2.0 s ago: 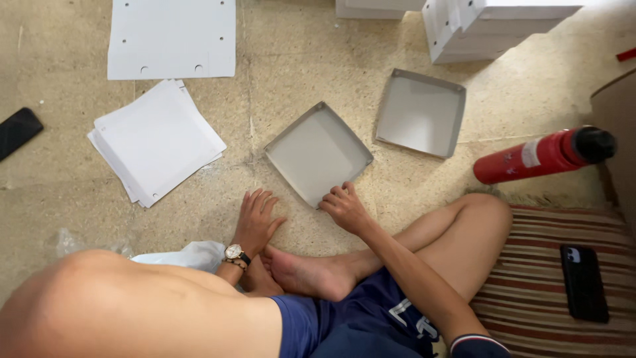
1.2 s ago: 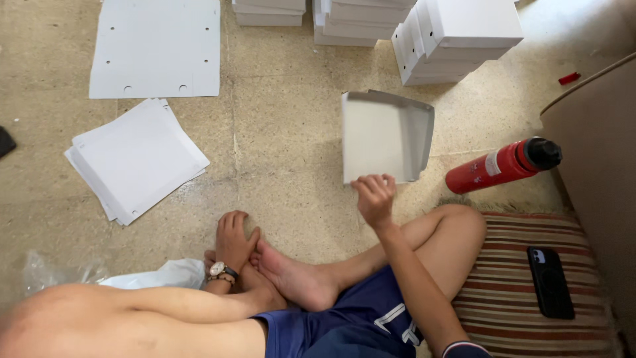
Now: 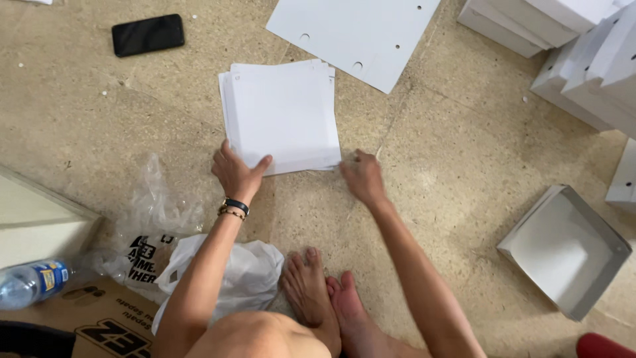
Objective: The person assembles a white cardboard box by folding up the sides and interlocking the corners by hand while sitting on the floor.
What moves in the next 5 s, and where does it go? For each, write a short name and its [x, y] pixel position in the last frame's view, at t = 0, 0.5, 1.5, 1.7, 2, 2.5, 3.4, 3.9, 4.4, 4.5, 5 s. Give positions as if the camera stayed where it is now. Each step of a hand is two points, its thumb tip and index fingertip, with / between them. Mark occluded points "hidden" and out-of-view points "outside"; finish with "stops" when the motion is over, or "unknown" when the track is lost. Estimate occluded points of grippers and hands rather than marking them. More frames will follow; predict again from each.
white and grey cardboard lid blank: [283, 117] [283, 118] [419, 232] [420, 234] [422, 231] [435, 239] [455, 256] [455, 256] [455, 256] [455, 256] [447, 246]
left hand: [268, 162]/[227, 141] [267, 167]/[221, 142] [383, 240]/[371, 213] [382, 246]/[373, 215] [377, 243]/[382, 211] [393, 266]/[400, 231] outside/[609, 199] [496, 226]/[462, 190] [376, 224]/[361, 207] [383, 234]/[364, 215] [399, 239]/[387, 220]
right hand: [340, 164]/[354, 150] [325, 154]/[340, 152] [434, 295]/[422, 287] [439, 294]/[450, 269] [450, 277]/[474, 270] [449, 276]/[475, 256] unknown

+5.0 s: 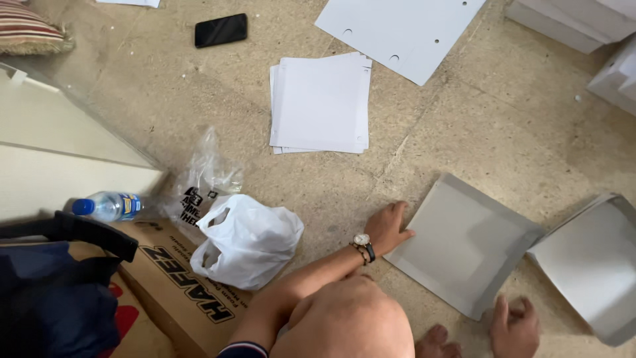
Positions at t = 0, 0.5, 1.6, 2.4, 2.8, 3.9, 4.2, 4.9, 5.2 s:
white and grey cardboard lid blank: [463, 246] [469, 237] [457, 230] [446, 252] [449, 246] [453, 233] [453, 231] [452, 231] [455, 247]
left hand: [415, 231]/[407, 211] [428, 234]/[442, 203] [436, 236]/[439, 194] [421, 265]/[425, 215] [415, 279]/[427, 227] [402, 256]/[408, 239] [401, 253]/[429, 230] [396, 249]/[435, 232] [393, 242]/[431, 227]
right hand: [504, 300]/[529, 300] [470, 258]/[510, 249] [464, 246]/[502, 230] [450, 268]/[484, 253] [427, 319]/[449, 285] [455, 293]/[470, 299] [455, 289]/[479, 277] [454, 284]/[527, 278] [406, 289]/[423, 273]

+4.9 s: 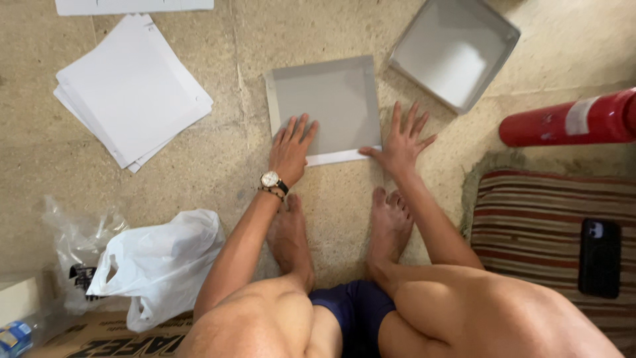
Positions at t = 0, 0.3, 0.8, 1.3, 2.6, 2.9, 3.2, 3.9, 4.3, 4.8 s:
white and grey cardboard lid blank: [324, 112] [331, 122] [321, 134] [318, 120] [324, 109] [325, 112] [322, 113] [319, 123] [322, 125] [313, 130]
left hand: [302, 164]/[316, 124] [292, 160]/[305, 122] [291, 144]/[304, 107] [358, 168]/[340, 130] [304, 149]/[293, 119] [299, 148]/[266, 116] [295, 150]/[263, 123] [331, 177]/[342, 165] [342, 178]/[342, 169] [358, 178]/[351, 177]
right hand: [358, 152]/[397, 102] [327, 186]/[330, 163] [375, 151]/[385, 133] [339, 180]/[338, 177] [317, 157]/[337, 131] [336, 160]/[366, 115] [354, 159]/[378, 124] [377, 171]/[377, 154] [369, 159]/[373, 157] [361, 165]/[361, 165]

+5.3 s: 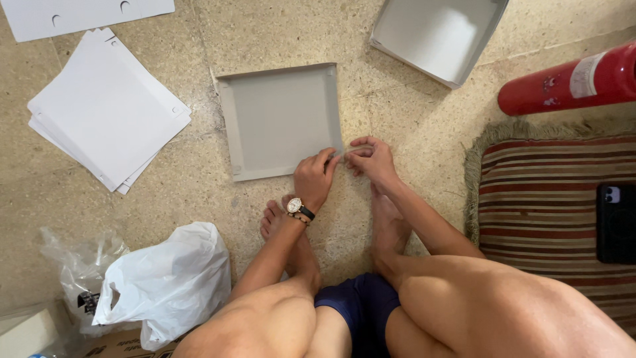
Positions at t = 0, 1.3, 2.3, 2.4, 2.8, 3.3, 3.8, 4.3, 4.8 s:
white and grey cardboard lid blank: [281, 122] [284, 98] [281, 99] [283, 100] [287, 107] [286, 111] [280, 110] [296, 109] [302, 109]
left hand: [339, 159]/[334, 152] [334, 152]/[330, 141] [338, 156]/[333, 142] [338, 156]/[333, 142] [344, 162]/[335, 146] [339, 163]/[337, 152] [311, 166]/[314, 160] [310, 171]/[308, 166] [303, 173]/[306, 165]
right hand: [348, 158]/[352, 145] [340, 145]/[351, 131] [337, 149]/[343, 139] [337, 151]/[344, 139] [339, 158]/[347, 140] [339, 161]/[346, 149] [323, 169]/[320, 162] [315, 174]/[321, 172] [313, 173]/[314, 172]

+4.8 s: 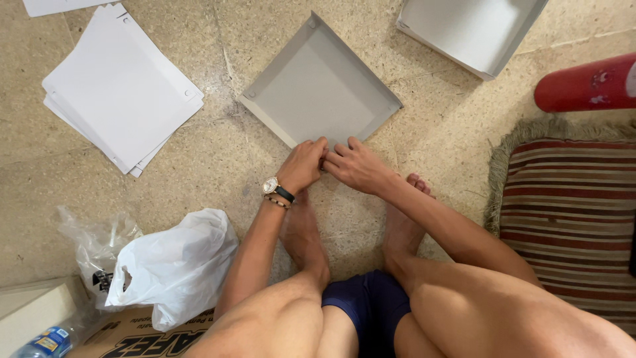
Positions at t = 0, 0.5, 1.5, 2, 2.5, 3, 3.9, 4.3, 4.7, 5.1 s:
white and grey cardboard lid blank: [320, 96] [320, 97] [319, 97] [314, 85] [312, 87] [310, 87] [299, 93] [297, 96] [299, 87] [295, 85]
left hand: [318, 164]/[322, 157] [316, 162]/[321, 155] [320, 162]/[319, 150] [311, 162]/[307, 152] [361, 143]/[373, 129] [358, 142]/[373, 131] [368, 120]/[378, 97] [370, 110]/[372, 98] [364, 106]/[367, 103] [364, 112]/[364, 107]
right hand: [329, 165]/[330, 164] [325, 170]/[330, 166] [328, 164]/[333, 168] [387, 127]/[399, 117] [395, 117]/[393, 117] [394, 112]/[390, 119] [371, 117]/[371, 113] [372, 118]/[375, 117] [374, 113]/[370, 110] [371, 109]/[368, 109]

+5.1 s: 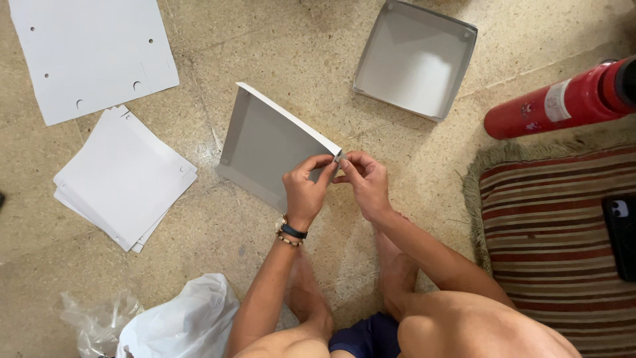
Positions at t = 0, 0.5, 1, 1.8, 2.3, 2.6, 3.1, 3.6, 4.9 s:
left hand: [334, 163]/[334, 159] [330, 164]/[329, 162] [327, 166]/[327, 168] [330, 171]/[327, 176] [331, 173]/[327, 179] [329, 172]/[327, 177] [327, 180]/[321, 175] [323, 178]/[314, 170] [324, 175]/[324, 176]
right hand: [341, 159]/[338, 160] [337, 164]/[336, 163] [335, 166]/[333, 165] [335, 171]/[333, 171] stops

